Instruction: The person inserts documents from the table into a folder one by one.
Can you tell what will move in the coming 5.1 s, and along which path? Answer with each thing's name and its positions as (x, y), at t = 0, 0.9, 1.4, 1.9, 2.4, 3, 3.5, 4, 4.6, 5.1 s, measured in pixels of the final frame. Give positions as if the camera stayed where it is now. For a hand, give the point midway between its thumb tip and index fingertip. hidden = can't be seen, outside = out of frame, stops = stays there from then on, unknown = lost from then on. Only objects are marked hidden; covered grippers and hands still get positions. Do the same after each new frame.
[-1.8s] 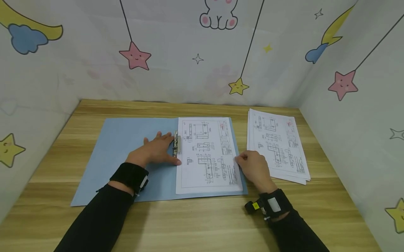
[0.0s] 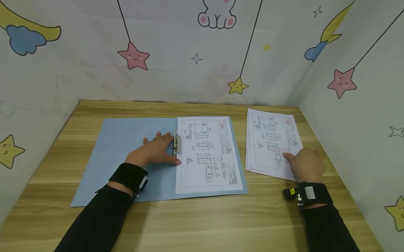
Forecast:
technical drawing sheet: (275, 142) (276, 140) (269, 124) (240, 128) (228, 130) (216, 148) (208, 153) stops
right hand: (287, 158) (298, 149) (292, 139) (263, 143) (251, 148) (239, 157) (234, 158) stops

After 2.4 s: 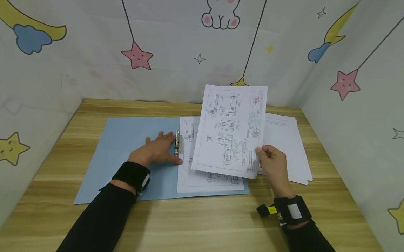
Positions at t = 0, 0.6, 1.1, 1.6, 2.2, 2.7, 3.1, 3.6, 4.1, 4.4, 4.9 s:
technical drawing sheet: (230, 130) (217, 148) (210, 153) stops
right hand: (253, 149) (241, 157) (236, 158) (233, 159) (233, 159) (233, 159) (234, 159) (263, 151) (270, 157) (283, 158) (289, 161)

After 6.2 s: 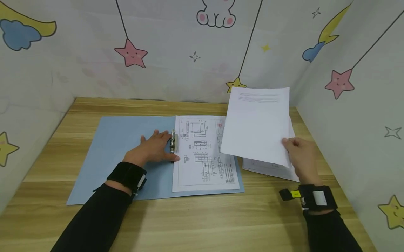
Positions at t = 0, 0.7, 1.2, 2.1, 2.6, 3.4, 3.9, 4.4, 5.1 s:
technical drawing sheet: (271, 168) (271, 168) (271, 168) (271, 168) (271, 168) (271, 168) (271, 168) (270, 143) (269, 145)
mostly blank sheet with a few text lines: (257, 125) (213, 147) (209, 152) (204, 152) stops
right hand: (279, 140) (236, 159) (232, 160) (227, 159) (230, 158) (229, 155) (252, 151) (256, 153) (282, 155)

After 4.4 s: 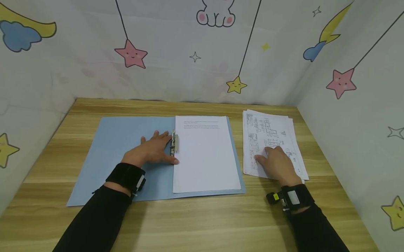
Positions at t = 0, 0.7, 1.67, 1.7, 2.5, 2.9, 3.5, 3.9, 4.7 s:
technical drawing sheet: (271, 143) (270, 145) (269, 145) (268, 145) (272, 145) (272, 144) (259, 132) (227, 140) (209, 150)
right hand: (257, 153) (283, 156) (292, 152) (292, 152) (294, 150) (295, 146) (282, 139) (251, 145) (235, 151)

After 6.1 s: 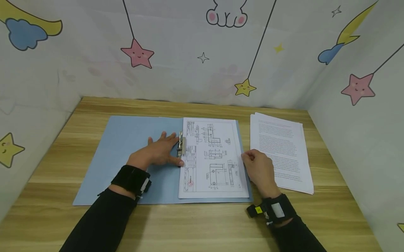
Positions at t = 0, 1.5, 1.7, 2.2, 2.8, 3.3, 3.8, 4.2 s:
right hand: (239, 155) (237, 156) (236, 156) (253, 154) (277, 156) (295, 165) (299, 161) (302, 152)

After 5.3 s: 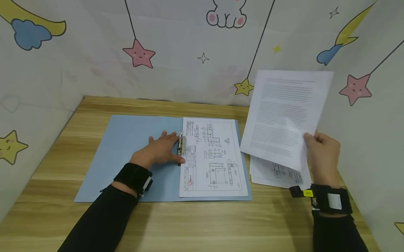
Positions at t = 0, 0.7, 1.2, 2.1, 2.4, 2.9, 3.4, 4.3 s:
full-page text sheet: (284, 119) (268, 125) (238, 141) (216, 157) (213, 155) stops
right hand: (302, 133) (284, 139) (258, 151) (238, 156) (236, 156) (235, 158) (260, 153) (289, 160)

